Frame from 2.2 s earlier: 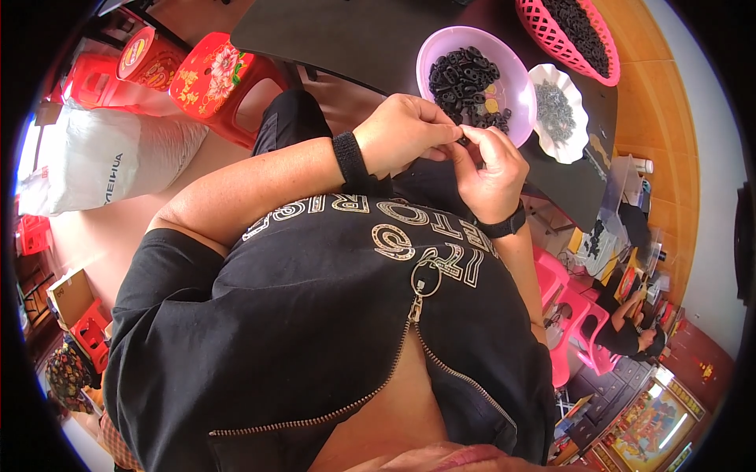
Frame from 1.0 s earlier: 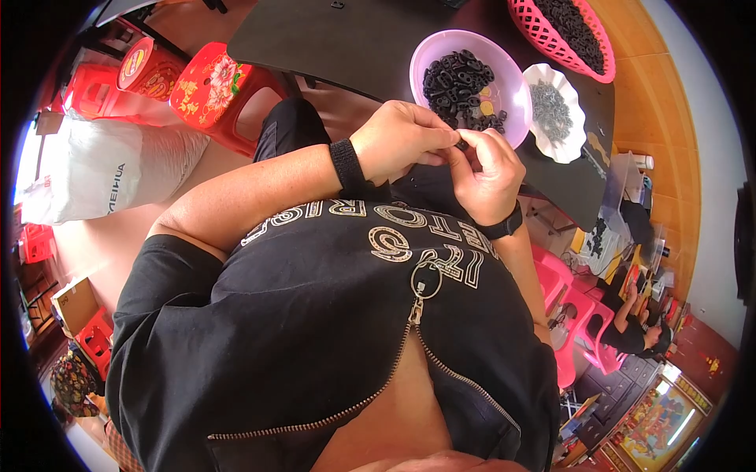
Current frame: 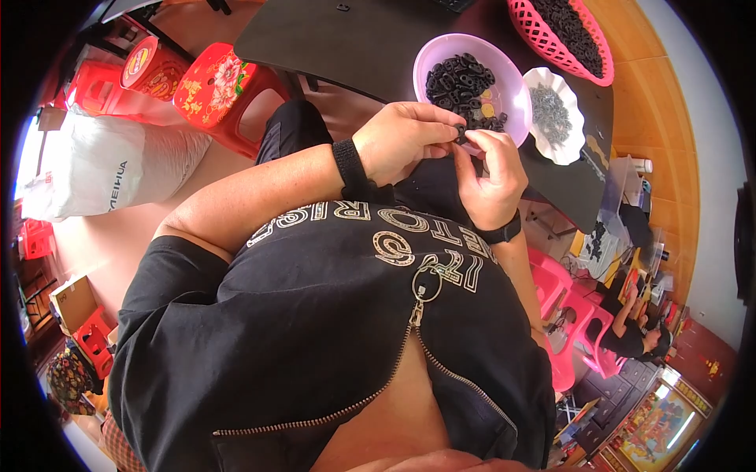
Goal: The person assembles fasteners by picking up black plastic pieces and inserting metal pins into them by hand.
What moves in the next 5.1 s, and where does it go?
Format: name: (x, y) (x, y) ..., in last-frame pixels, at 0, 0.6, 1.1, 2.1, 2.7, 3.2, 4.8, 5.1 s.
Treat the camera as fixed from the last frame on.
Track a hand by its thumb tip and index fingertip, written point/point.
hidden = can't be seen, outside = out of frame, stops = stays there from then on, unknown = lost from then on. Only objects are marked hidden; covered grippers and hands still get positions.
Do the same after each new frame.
right hand: (460, 146)/(473, 133) (466, 153)/(466, 146) (484, 138)/(486, 130) (470, 144)/(474, 135) (480, 140)/(480, 133) (473, 143)/(472, 137) (473, 148)/(480, 145) (469, 147)/(476, 144)

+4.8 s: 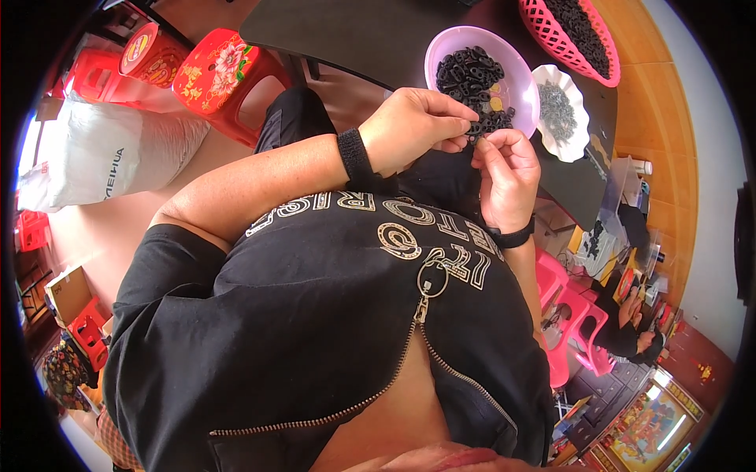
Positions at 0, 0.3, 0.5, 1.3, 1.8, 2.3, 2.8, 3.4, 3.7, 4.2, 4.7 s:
black plastic fastener piece: (471, 131) (471, 133) (470, 133) (476, 148) (473, 152) (472, 158) (472, 140) hidden hidden hidden hidden
small black plastic fastener piece: hidden hidden hidden hidden hidden hidden hidden hidden hidden (464, 121) (454, 132)
right hand: (482, 141)/(489, 138) (478, 140)/(485, 137) (477, 140)/(484, 137) (461, 156)/(474, 132) (457, 153)/(469, 133) (459, 155)/(469, 143) (463, 146)/(472, 129) (494, 105)/(503, 91) (478, 108)/(482, 99) (467, 124)/(467, 118) (511, 113)/(509, 105)

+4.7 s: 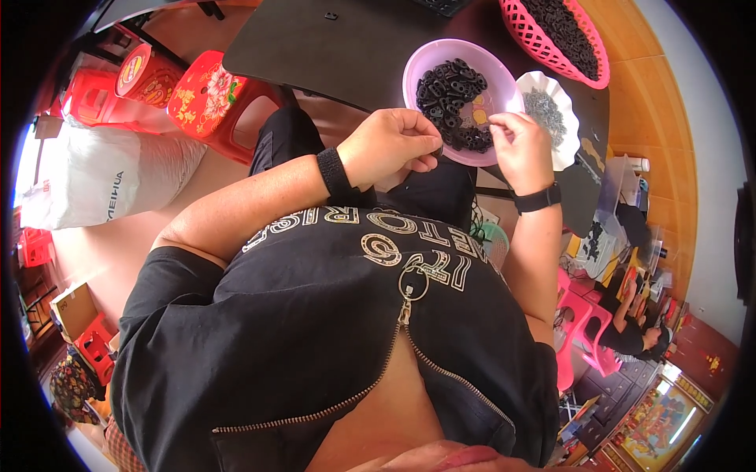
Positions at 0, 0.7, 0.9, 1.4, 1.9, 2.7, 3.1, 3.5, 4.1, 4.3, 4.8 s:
small black plastic fastener piece: (437, 151) (438, 150) (438, 157) (438, 158) (437, 158) (435, 157) (446, 137) (448, 145) (450, 151) stops
small metal pin: hidden hidden hidden hidden hidden hidden (450, 134) (450, 144) (455, 151) stops
left hand: (439, 139)/(439, 141) (436, 154)/(443, 151) (437, 160)/(443, 157) (438, 160)/(446, 157) (438, 158)/(445, 157) (431, 149)/(439, 152) (438, 139)/(440, 138) (441, 145)/(442, 147) (442, 149)/(443, 151) (444, 154)/(445, 155) (444, 155)/(444, 157)
right hand: (496, 125)/(494, 117) (505, 114)/(506, 107) (498, 108)/(494, 94) (495, 109)/(495, 107) (491, 110)/(493, 110) (480, 112)/(486, 110) (454, 134)/(457, 135) (452, 149)/(451, 144) (467, 149)/(463, 151) (464, 152)/(460, 153) (460, 152)/(459, 155)

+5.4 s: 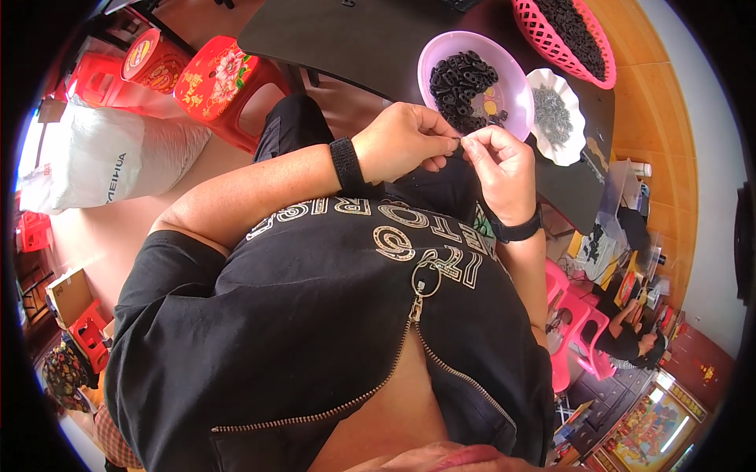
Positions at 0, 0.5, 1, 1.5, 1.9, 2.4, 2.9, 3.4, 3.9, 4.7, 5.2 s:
small black plastic fastener piece: (457, 142) (465, 123) (456, 111) (467, 124) (463, 132) (460, 120) (465, 122) (464, 131) (459, 127) (464, 127) (466, 129)
small metal pin: (461, 139) (470, 122) (460, 110) (470, 118) hidden hidden hidden hidden hidden hidden hidden
black plastic fastener shell: hidden hidden (455, 127) (475, 127) (489, 127) (470, 137) (447, 141) (452, 145) (459, 136) stops
left hand: (456, 144)/(455, 146) (457, 125)/(457, 129) (450, 112)/(452, 115) (456, 128)/(459, 128) (456, 130)/(461, 131) (454, 115)/(463, 114) (452, 117)/(463, 115) (454, 126)/(462, 125) stops
right hand: (465, 140)/(465, 146) (474, 127)/(474, 122) (455, 132)/(466, 121) (474, 130)/(477, 125) (492, 132)/(494, 128) (476, 142)/(476, 143) (453, 146)/(453, 152) (459, 145)/(457, 150) (468, 138)/(471, 136) (468, 137)/(464, 140) (465, 140)/(462, 143)

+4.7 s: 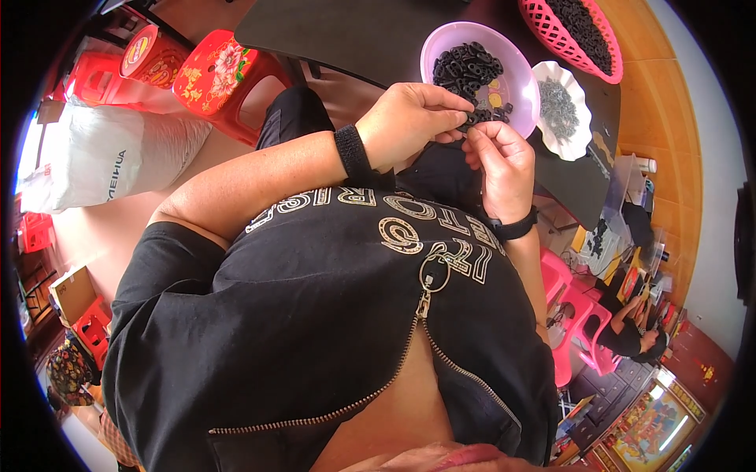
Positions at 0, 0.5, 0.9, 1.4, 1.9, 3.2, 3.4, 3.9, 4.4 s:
small black plastic fastener piece: (469, 120) (470, 122) (469, 123) (469, 123) (467, 136) (463, 150) stops
black plastic fastener shell: (463, 130) (462, 131) (462, 132) (463, 132) (461, 143) (462, 153) stops
left hand: (460, 116)/(467, 112) (458, 118)/(466, 113) (458, 120)/(466, 116) (458, 119)/(464, 115) (456, 132)/(456, 126) (458, 142)/(456, 141) (457, 142)/(455, 141) (455, 136)/(455, 137) (458, 142)/(456, 142)
right hand: (473, 130)/(469, 134) (470, 133)/(467, 137) (470, 134)/(467, 137) (466, 137)/(477, 114) (456, 150)/(467, 122) (451, 155)/(464, 143) (451, 155)/(464, 144) (450, 151)/(465, 132) (454, 155)/(466, 136)

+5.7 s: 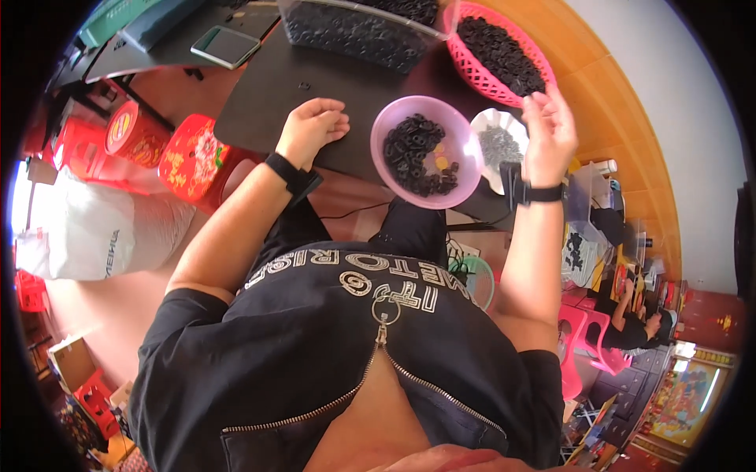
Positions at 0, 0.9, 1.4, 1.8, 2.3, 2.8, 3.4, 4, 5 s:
left hand: (336, 111)/(343, 107) (352, 133)/(360, 129) (351, 135)/(356, 133) (346, 125)/(351, 123) (342, 123)/(341, 117) (353, 123)/(349, 119) (361, 132)/(363, 130) stops
right hand: (528, 98)/(546, 85) (532, 204)/(531, 198) (532, 202)/(529, 197) (527, 202)/(526, 195) (516, 203)/(517, 196) (517, 206)/(517, 198) (518, 205)/(519, 196) (524, 205)/(523, 197) (458, 192)/(461, 182)

